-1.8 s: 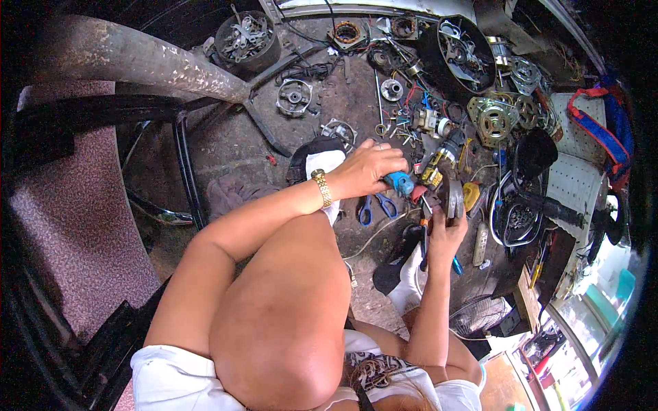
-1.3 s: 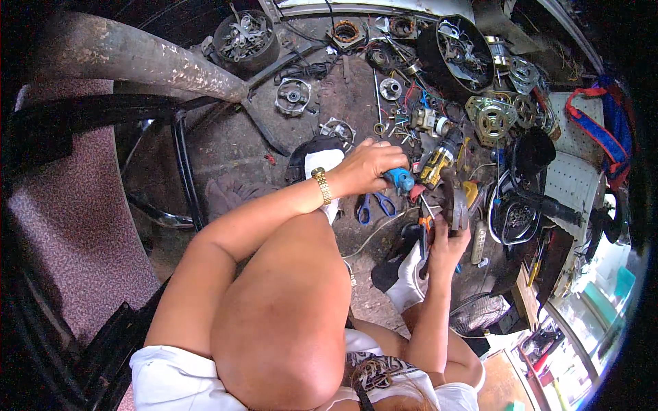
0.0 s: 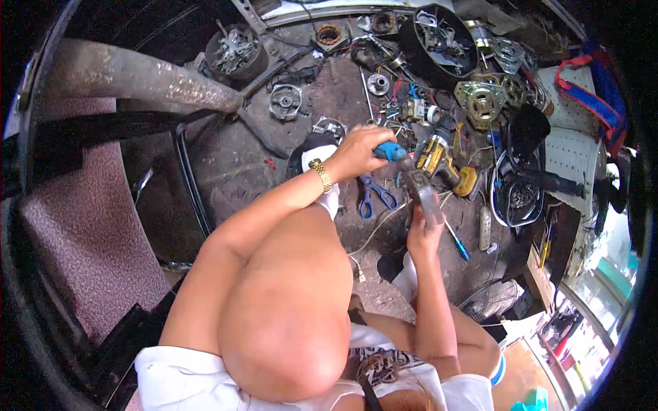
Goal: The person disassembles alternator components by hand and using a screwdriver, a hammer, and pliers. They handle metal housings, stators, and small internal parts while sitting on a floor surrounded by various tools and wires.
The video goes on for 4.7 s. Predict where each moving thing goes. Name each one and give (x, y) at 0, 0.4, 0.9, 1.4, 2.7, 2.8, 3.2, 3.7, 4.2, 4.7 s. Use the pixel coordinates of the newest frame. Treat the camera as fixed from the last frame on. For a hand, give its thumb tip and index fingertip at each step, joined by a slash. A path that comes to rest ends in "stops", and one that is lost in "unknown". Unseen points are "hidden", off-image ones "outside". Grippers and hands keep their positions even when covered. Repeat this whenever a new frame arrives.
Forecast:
blue-handled screwdriver: (386, 151) (335, 69) (339, 87) (338, 87) (368, 111) (363, 109) (394, 116) (397, 137) stops
claw hammer: (422, 195) (480, 182) (459, 161) (437, 138) (398, 91) (390, 85) (443, 100) (442, 124) stops
left hand: (385, 158)/(391, 141) (349, 86)/(348, 66) (352, 104)/(351, 80) (348, 104)/(350, 85) (360, 131)/(367, 101) (354, 130)/(361, 98) (318, 123)/(316, 119) (340, 136)/(345, 140) (334, 129)/(333, 126) (338, 128)/(339, 126)
right hand: (419, 201)/(419, 193) (490, 186)/(471, 178) (466, 164)/(445, 160) (435, 143)/(427, 134) (365, 113)/(384, 93) (360, 107)/(377, 92) (406, 109)/(421, 107) (410, 133)/(424, 129) stops

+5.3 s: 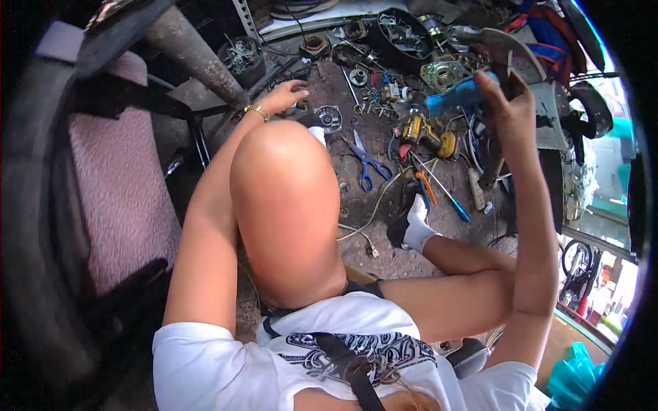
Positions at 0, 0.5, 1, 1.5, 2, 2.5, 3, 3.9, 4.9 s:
blue-handled screwdriver: (452, 99) (486, 93) (363, 53) (339, 72) (334, 80) (342, 86) (339, 86) (341, 82) (353, 86)
claw hammer: (501, 64) (539, 65) (384, 19) (390, 50) (399, 69) (406, 71) (392, 68) (391, 36) (427, 89)
left hand: (309, 94)/(307, 85) (297, 91)/(295, 85) (354, 80)/(355, 46) (349, 85)/(352, 73) (347, 91)/(347, 82) (353, 98)/(352, 88) (349, 100)/(349, 89) (350, 96)/(348, 89) (360, 100)/(360, 95)
right hand: (476, 72)/(480, 70) (517, 67)/(511, 61) (365, 39)/(374, 32) (378, 56)/(382, 55) (391, 75)/(390, 79) (399, 79)/(395, 81) (388, 75)/(387, 79) (377, 33)/(377, 38) (427, 93)/(417, 99)

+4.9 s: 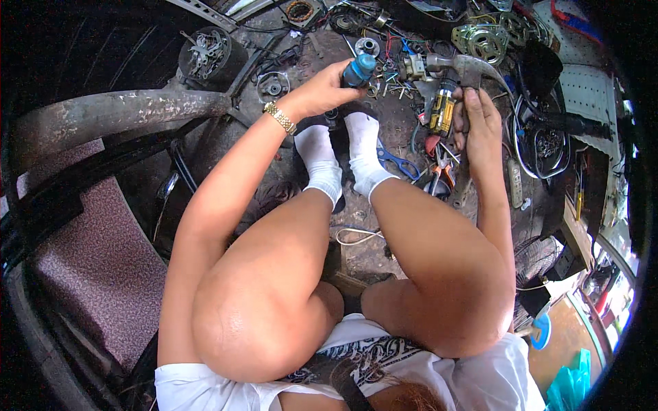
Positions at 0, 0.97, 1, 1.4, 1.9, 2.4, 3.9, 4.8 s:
blue-handled screwdriver: (357, 73) (368, 79) (368, 79) (365, 76) (356, 68) (372, 72) (417, 67) (410, 74)
claw hammer: (469, 82) (458, 88) (458, 88) (451, 83) (447, 24) (389, 37) (475, 41) (455, 46)
silver metal housing: (333, 115) (333, 115) (333, 115) (333, 115) (333, 115) hidden (332, 81) (334, 113)
left hand: (368, 94)/(369, 84) (371, 104)/(378, 92) (371, 103)/(378, 91) (370, 99)/(379, 83) (369, 91)/(369, 82) (374, 95)/(376, 81) (320, 93)/(300, 71) (328, 110)/(326, 100)
right hand: (468, 89)/(453, 95) (459, 96)/(444, 104) (459, 95)/(444, 104) (452, 90)/(439, 99) (431, 7)/(423, 19) (393, 45)/(400, 45) (433, 49)/(451, 40) (414, 62)/(433, 47)

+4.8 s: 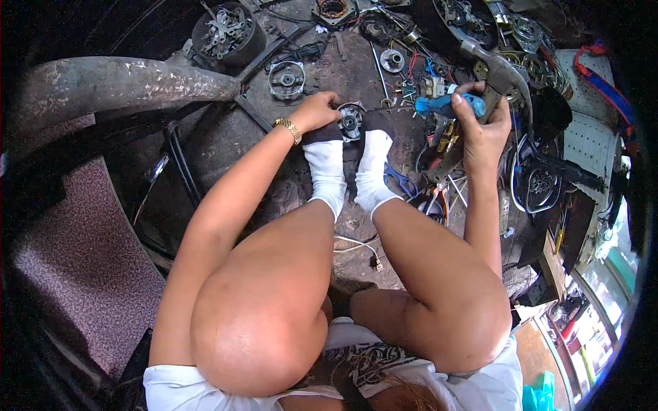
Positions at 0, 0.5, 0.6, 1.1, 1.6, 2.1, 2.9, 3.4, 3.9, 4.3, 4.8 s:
blue-handled screwdriver: (444, 105) (416, 97) (404, 93) (397, 87) (388, 80) (381, 76) (377, 73) (372, 72) (285, 59) (329, 52) (338, 52)
claw hammer: (495, 90) (466, 66) (451, 58) (438, 50) (505, 54) (496, 51) (492, 56) (489, 59) (496, 81) (483, 89) (485, 89)
left hand: (339, 115)/(337, 104) (345, 105)/(348, 84) (363, 108)/(377, 74) (401, 116)/(413, 87) (402, 102)/(400, 96) (395, 98)/(393, 97) (389, 99)/(388, 95) (387, 95)/(385, 92) (312, 67)/(309, 67) (343, 70)/(348, 64) (357, 70)/(354, 70)
right hand: (452, 95)/(472, 85) (423, 83)/(443, 67) (408, 80)/(429, 61) (401, 78)/(420, 55) (481, 58)/(480, 52) (476, 60)/(470, 58) (481, 66)/(472, 56) (479, 69)/(471, 60) (490, 88)/(480, 79) (481, 95)/(468, 92) (481, 97)/(467, 95)

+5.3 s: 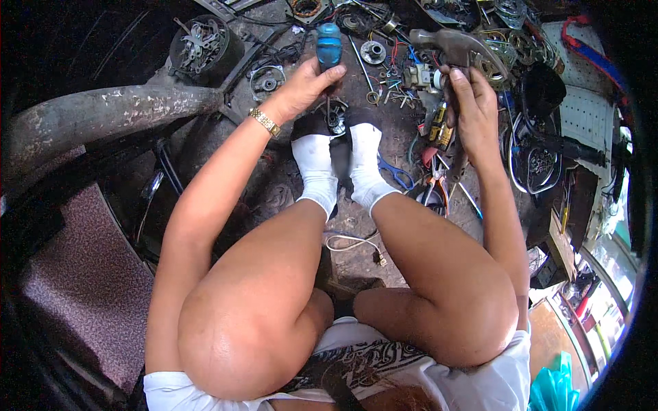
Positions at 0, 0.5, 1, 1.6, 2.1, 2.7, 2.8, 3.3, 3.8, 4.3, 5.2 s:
blue-handled screwdriver: (329, 52) (337, 55) (338, 54) (340, 65) (334, 61) (334, 57) (334, 57) (337, 62) (330, 57) (312, 51) (330, 68)
claw hammer: (456, 62) (443, 44) (441, 40) (368, 17) outside (376, 7) (382, 5) outside (472, 18) (503, 27) (420, 25)
left hand: (345, 71)/(344, 75) (353, 75)/(348, 77) (355, 74)/(351, 76) (359, 85)/(350, 89) (354, 80)/(347, 84) (351, 76)/(348, 77) (351, 76)/(348, 77) (353, 81)/(349, 84) (346, 77)/(341, 76) (335, 61)/(332, 66) (351, 82)/(346, 86)
right hand: (454, 71)/(442, 72) (440, 54)/(431, 50) (439, 49)/(430, 44) (382, 33)/(384, 23) outside/(384, 9) (390, 24)/(404, 12) (391, 22)/(403, 10) outside outside (501, 35)/(483, 39) (422, 40)/(421, 35)

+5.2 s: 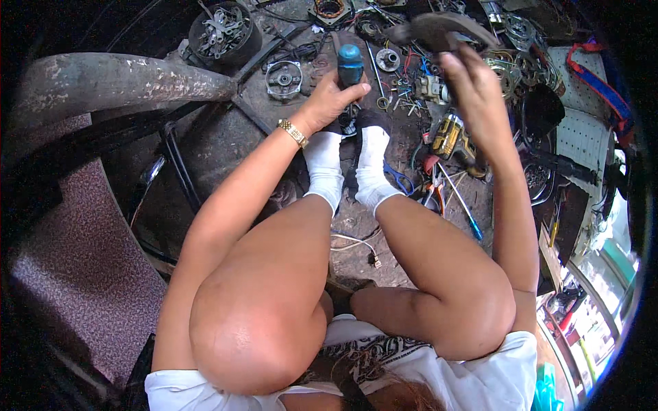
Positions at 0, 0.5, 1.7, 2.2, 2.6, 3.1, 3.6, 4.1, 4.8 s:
blue-handled screwdriver: (350, 70) (347, 66) (337, 66) (348, 65) (358, 65) (345, 54) (337, 51) (340, 54) (361, 58)
claw hammer: (444, 41) (412, 25) (416, 26) (405, 28) (478, 34) (478, 11) (462, 7) (453, 9) (471, 17)
left hand: (368, 86)/(362, 89) (366, 86)/(362, 88) (358, 86)/(349, 84) (367, 85)/(360, 84) (375, 85)/(371, 87) (364, 77)/(356, 75) (359, 71)/(349, 69) (359, 74)/(349, 73) (370, 83)/(367, 82)
right hand: (445, 55)/(442, 51) (413, 46)/(418, 36) (415, 45)/(417, 42) (407, 47)/(412, 41) outside outside (465, 12)/(454, 17) (457, 22)/(450, 27) outside

